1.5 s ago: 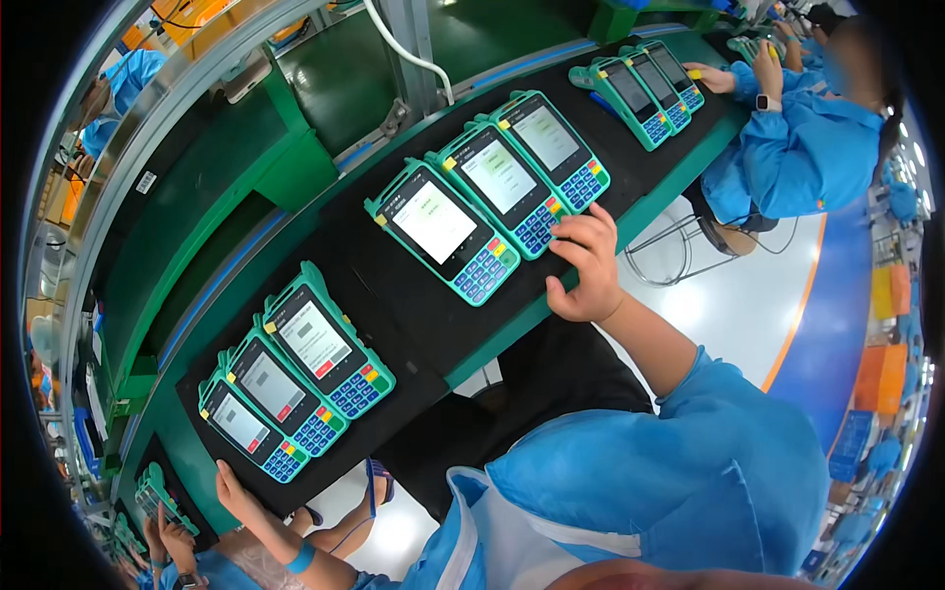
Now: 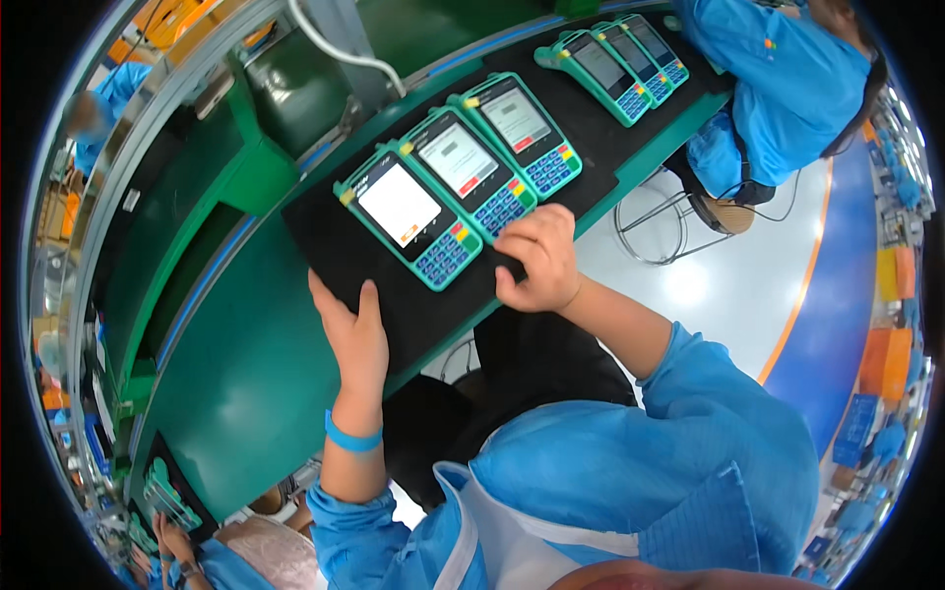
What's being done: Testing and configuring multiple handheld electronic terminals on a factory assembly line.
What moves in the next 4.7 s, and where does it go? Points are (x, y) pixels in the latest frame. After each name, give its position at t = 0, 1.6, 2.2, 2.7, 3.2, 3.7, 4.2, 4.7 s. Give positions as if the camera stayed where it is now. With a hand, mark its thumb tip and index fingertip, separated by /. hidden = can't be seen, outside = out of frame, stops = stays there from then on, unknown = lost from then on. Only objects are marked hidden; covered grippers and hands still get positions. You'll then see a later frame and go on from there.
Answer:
black tray with three green terminals: (461, 177) (386, 254) stops
black tray with three green terminals: (171, 496) (171, 496) (171, 496) (171, 496) (171, 496) (241, 414) stops
left hand: (367, 282)/(313, 262) (291, 444)/(267, 426) (292, 415)/(271, 407) (351, 415)/(322, 412) (214, 458)/(193, 466) (197, 441)/(192, 444) (210, 447)/(192, 438) (233, 454)/(217, 442)
right hand: (505, 268)/(500, 245) (506, 252)/(502, 214) (491, 232)/(474, 183) (498, 220)/(489, 173) (510, 210)/(504, 169) stops

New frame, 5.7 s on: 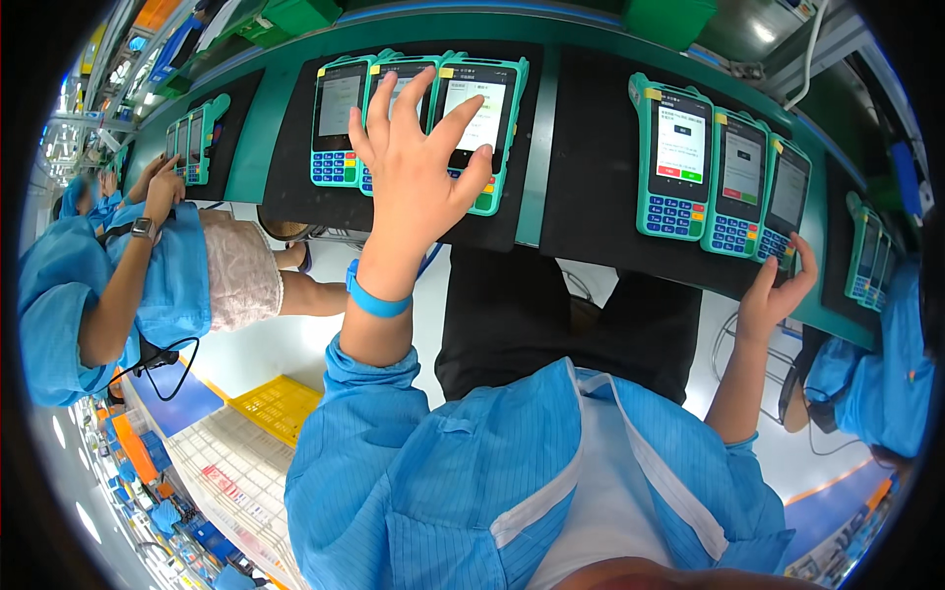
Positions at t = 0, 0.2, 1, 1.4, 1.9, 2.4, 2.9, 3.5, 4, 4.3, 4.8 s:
left hand: (480, 149)/(481, 110) (476, 145)/(481, 103) (361, 121)/(345, 90) (373, 141)/(369, 107) (410, 170)/(405, 138) (414, 181)/(400, 142) (414, 179)/(400, 142) (417, 178)/(401, 140) (415, 168)/(401, 138) (402, 159)/(387, 125) (406, 124)/(396, 92)
right hand: (772, 256)/(797, 235) (773, 256)/(796, 235) (773, 257)/(795, 235) (773, 258)/(795, 238) (766, 261)/(786, 239) (725, 253)/(749, 208) (674, 239)/(691, 188) (715, 220)/(738, 177) (762, 246)/(788, 213) (766, 249)/(790, 220) (766, 254)/(787, 225)

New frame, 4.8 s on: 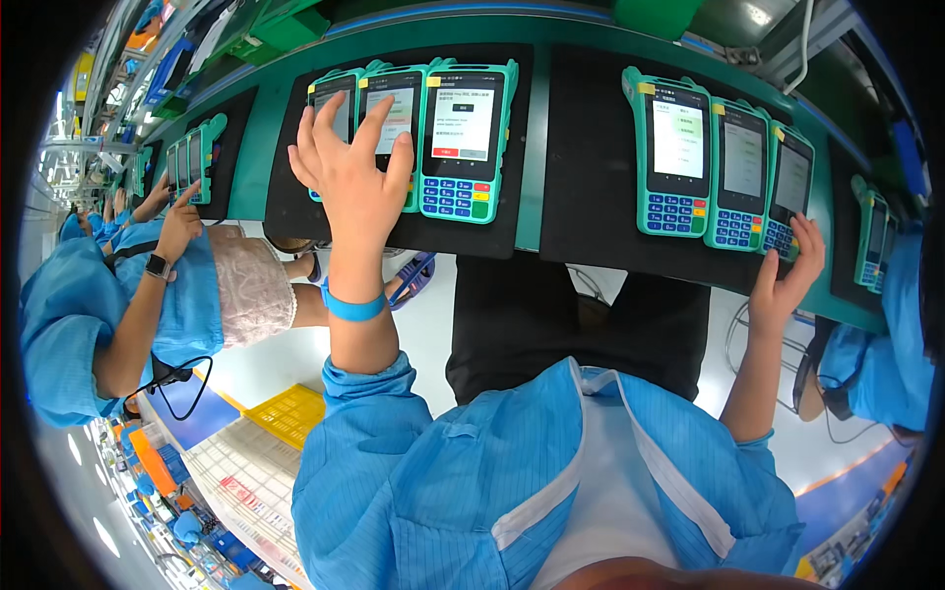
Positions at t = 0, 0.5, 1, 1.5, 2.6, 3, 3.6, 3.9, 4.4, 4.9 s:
black tray with three green terminals: (729, 177) (729, 177) (729, 177) (725, 176) (828, 212) (876, 245) stops
black tray with three green terminals: (396, 140) (396, 140) (387, 142) (359, 156) (525, 140) (684, 163) (729, 171) stops
left hand: (404, 138)/(391, 105) (342, 135)/(327, 106) (286, 141)/(271, 150) (279, 143)/(259, 155) (398, 122)/(358, 132) (537, 148)/(487, 125) (662, 178)/(669, 124) (700, 174)/(694, 120) (694, 170)/(692, 117) (701, 171)/(697, 113)
right hand: (775, 249)/(795, 219) (777, 251)/(795, 226) (766, 267)/(777, 249) (747, 276)/(757, 261) (745, 273)/(751, 264) (748, 274)/(762, 263) (765, 264)/(790, 246) (765, 260)/(790, 243) (794, 215)/(811, 181) (798, 218)/(805, 181)

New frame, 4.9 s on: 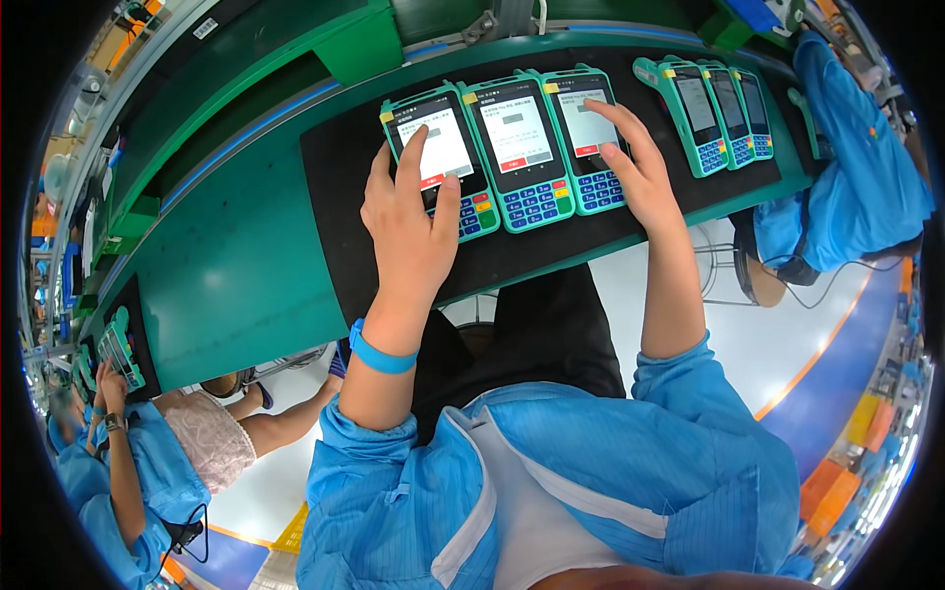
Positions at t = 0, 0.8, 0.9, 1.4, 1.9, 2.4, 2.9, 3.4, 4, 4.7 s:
black tray with three green terminals: (120, 353) (120, 353) (120, 353) (120, 353) (120, 353) (120, 353) (120, 353) (120, 353) (220, 279) (221, 275)
left hand: (451, 181)/(420, 131) (402, 201)/(373, 144) (400, 199)/(374, 144) (407, 194)/(385, 146) (412, 196)/(390, 145) (415, 191)/(389, 141) (415, 192)/(388, 143) (380, 223)/(354, 191) (152, 324)/(151, 322) (149, 328)/(161, 327)
right hand: (598, 150)/(591, 108) (586, 140)/(580, 80) (592, 136)/(574, 84) (566, 151)/(551, 109) (562, 149)/(553, 107) (564, 150)/(554, 109) (562, 149)/(554, 108) (577, 136)/(581, 80) unknown

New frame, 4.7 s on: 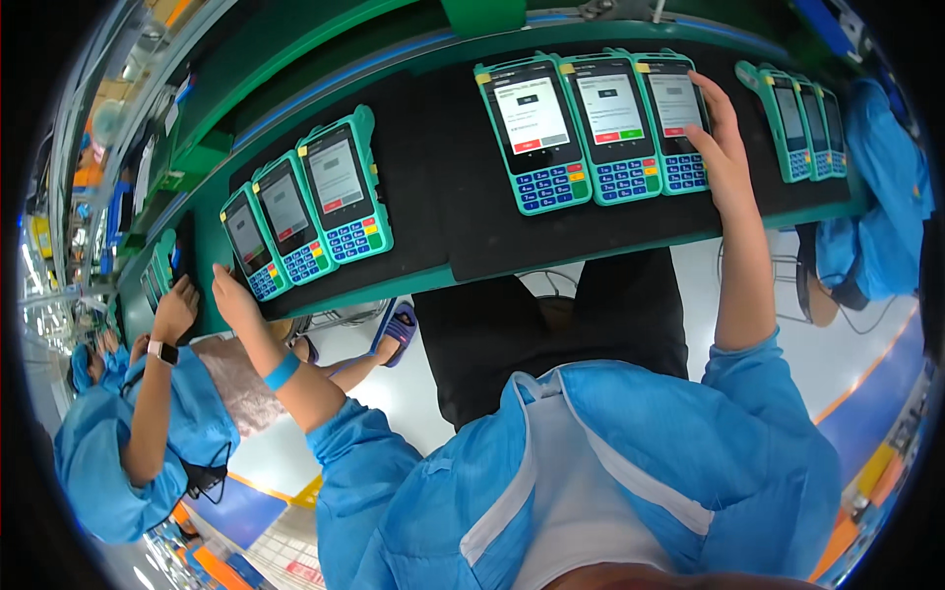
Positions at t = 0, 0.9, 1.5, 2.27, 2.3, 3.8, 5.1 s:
left hand: (212, 264)/(225, 264) (523, 98)/(484, 61) (522, 93)/(487, 61) (523, 86)/(492, 59) (524, 84)/(494, 59) (280, 253)/(261, 242) (313, 193)/(294, 176)
right hand: (687, 130)/(691, 78) (686, 128)/(693, 78) (667, 120)/(708, 67) (704, 120)/(705, 75) (706, 120)/(707, 75) (720, 111)/(722, 73) (716, 112)/(720, 74)

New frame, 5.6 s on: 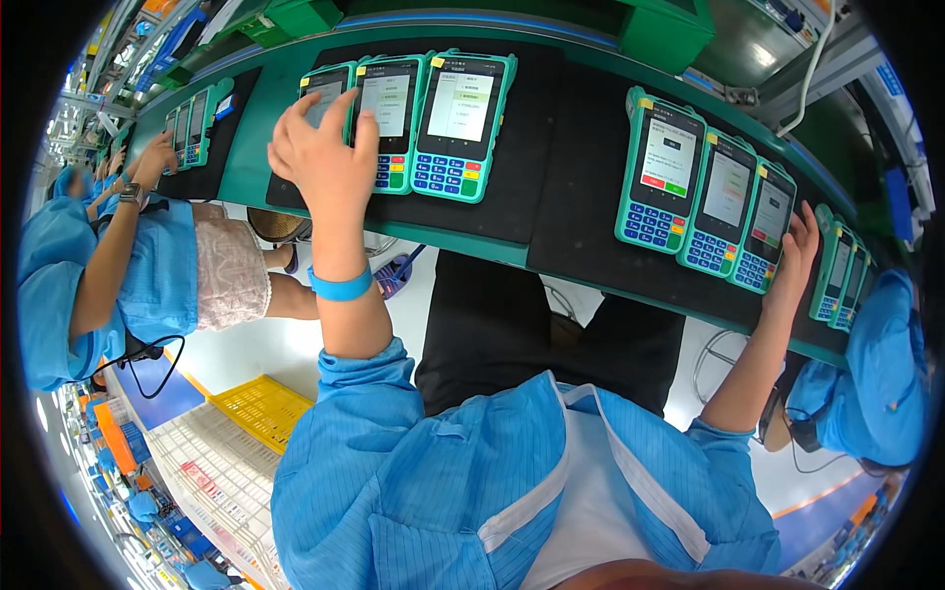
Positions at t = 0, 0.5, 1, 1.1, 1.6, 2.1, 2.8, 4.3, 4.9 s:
black tray with three green terminals: (391, 127) (391, 127) (391, 127) (391, 127) (391, 127) (391, 127) (365, 123) (392, 128) (397, 128)
left hand: (366, 117)/(354, 96) (350, 119)/(337, 93) (663, 197)/(640, 105) (667, 192)/(647, 103) (656, 176)/(627, 103) (284, 133)/(255, 123) (293, 110)/(279, 108) (289, 92)/(279, 96) (306, 94)/(288, 93)
right hand: (788, 233)/(803, 203) (787, 233)/(802, 204) (782, 233)/(798, 201) (781, 232)/(798, 199) (771, 238)/(798, 199) (772, 237)/(796, 199) (795, 255)/(827, 229) (512, 246)/(498, 215) (507, 259)/(502, 230)

